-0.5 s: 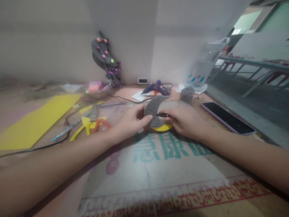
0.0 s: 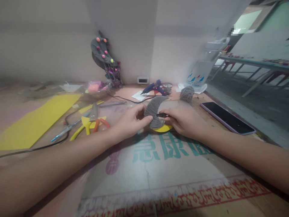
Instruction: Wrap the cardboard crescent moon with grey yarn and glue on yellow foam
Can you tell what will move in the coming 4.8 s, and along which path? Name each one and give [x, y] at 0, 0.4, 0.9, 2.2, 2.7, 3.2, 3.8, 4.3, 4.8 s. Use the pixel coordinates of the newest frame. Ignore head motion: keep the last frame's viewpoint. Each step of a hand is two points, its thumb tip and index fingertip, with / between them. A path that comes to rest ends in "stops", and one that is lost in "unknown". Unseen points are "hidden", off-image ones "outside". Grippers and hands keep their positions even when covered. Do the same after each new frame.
yellow crescent moon wrapped in grey yarn: [152, 111] [152, 111] [152, 111] [152, 111] [152, 112] [151, 111] [150, 112] [147, 100] [146, 98]
small craft knife: [163, 115] [165, 114] [163, 115] [163, 115] [163, 116] [166, 113] [179, 90] [184, 88] [184, 90]
left hand: [153, 117]/[153, 115] [154, 116]/[154, 113] [153, 116]/[153, 113] [153, 116]/[153, 114] [153, 117]/[153, 116] [153, 116]/[154, 114] [152, 115]/[151, 115] [150, 107]/[149, 107] [147, 99]/[147, 100]
right hand: [165, 119]/[160, 114] [167, 119]/[161, 114] [166, 119]/[161, 114] [166, 118]/[161, 113] [166, 119]/[161, 115] [168, 117]/[161, 112] [175, 102]/[173, 97] [176, 102]/[172, 97] [178, 101]/[171, 98]

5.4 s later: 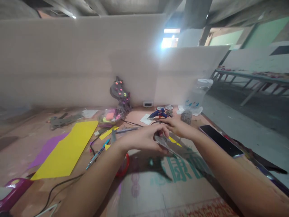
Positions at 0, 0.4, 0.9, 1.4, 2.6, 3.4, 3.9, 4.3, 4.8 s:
yellow crescent moon wrapped in grey yarn: [163, 142] [152, 125] [141, 113] [152, 119] [143, 109] [145, 110] [146, 111] stops
blue hot glue gun: [158, 113] [158, 113] [158, 113] [158, 113] [166, 110] [189, 127] [183, 136] stops
small craft knife: [179, 125] [180, 124] [213, 132] [169, 122] [153, 138] stops
left hand: [168, 153]/[169, 140] [153, 129]/[152, 129] [140, 107]/[141, 99] [152, 118]/[150, 121] [146, 109]/[144, 118] [145, 110]/[145, 121] [147, 112]/[146, 124] stops
right hand: [162, 125]/[156, 121] [180, 126]/[173, 124] [215, 132]/[185, 119] [167, 124]/[161, 119] [162, 115]/[164, 116] [177, 135]/[175, 132] [171, 142]/[175, 145] stops

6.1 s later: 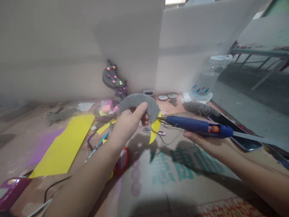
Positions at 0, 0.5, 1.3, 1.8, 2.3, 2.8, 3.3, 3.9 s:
yellow crescent moon wrapped in grey yarn: [145, 102] [146, 103] [136, 99] [138, 99] [142, 102] [153, 109] [151, 107] [150, 107]
blue hot glue gun: [199, 127] [200, 124] [195, 109] [163, 101] stops
left hand: [146, 103]/[145, 118] [146, 104]/[145, 118] [136, 98]/[135, 108] [137, 97]/[136, 104] [141, 101]/[141, 107] [153, 109]/[152, 119] [150, 107]/[149, 116] [151, 107]/[149, 116]
right hand: [180, 132]/[181, 130] [181, 128]/[178, 122] [185, 114]/[185, 121] [158, 107]/[163, 106] unknown

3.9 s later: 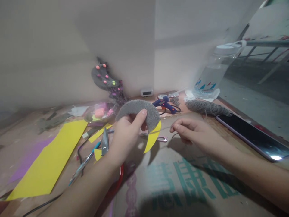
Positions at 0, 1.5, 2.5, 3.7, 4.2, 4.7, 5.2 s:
yellow crescent moon wrapped in grey yarn: [146, 110] [156, 120] [165, 138] [164, 137] [162, 137] [163, 137] [168, 131]
left hand: [146, 110]/[145, 120] [157, 121]/[151, 139] [171, 141]/[162, 151] [171, 142]/[161, 151] [168, 141]/[163, 150] [169, 141]/[163, 150] [176, 148]/[171, 148]
right hand: [171, 125]/[170, 132] [168, 131]/[167, 133] [175, 147]/[176, 149] [176, 146]/[176, 148] [174, 143]/[178, 144] [175, 144]/[172, 143] [178, 141]/[181, 143]

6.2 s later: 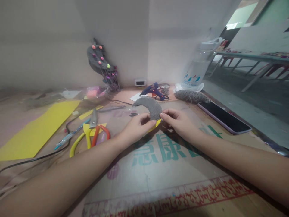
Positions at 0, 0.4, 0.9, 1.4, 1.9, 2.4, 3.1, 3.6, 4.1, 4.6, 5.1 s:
yellow crescent moon wrapped in grey yarn: [153, 107] [153, 109] [149, 111] stops
left hand: [157, 120]/[151, 126] [152, 111]/[149, 121] [153, 113]/[146, 123] stops
right hand: [159, 114]/[161, 118] [159, 114]/[162, 118] [159, 114]/[159, 118] [157, 118]/[158, 121] [166, 109]/[163, 108] [164, 111]/[166, 118] [161, 117]/[156, 108] [159, 117]/[160, 121] [164, 112]/[166, 113] [163, 113]/[165, 117] [165, 116]/[168, 118]

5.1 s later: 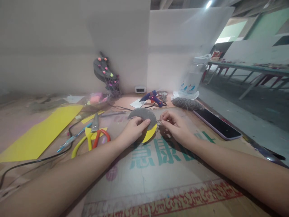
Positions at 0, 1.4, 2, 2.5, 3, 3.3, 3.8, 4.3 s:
right hand: [161, 121]/[164, 123] [156, 124]/[156, 128] [156, 124]/[154, 124] [157, 123]/[156, 127] [158, 120]/[155, 116] [156, 122]/[156, 124] [156, 123]/[155, 123] [157, 121]/[157, 125]

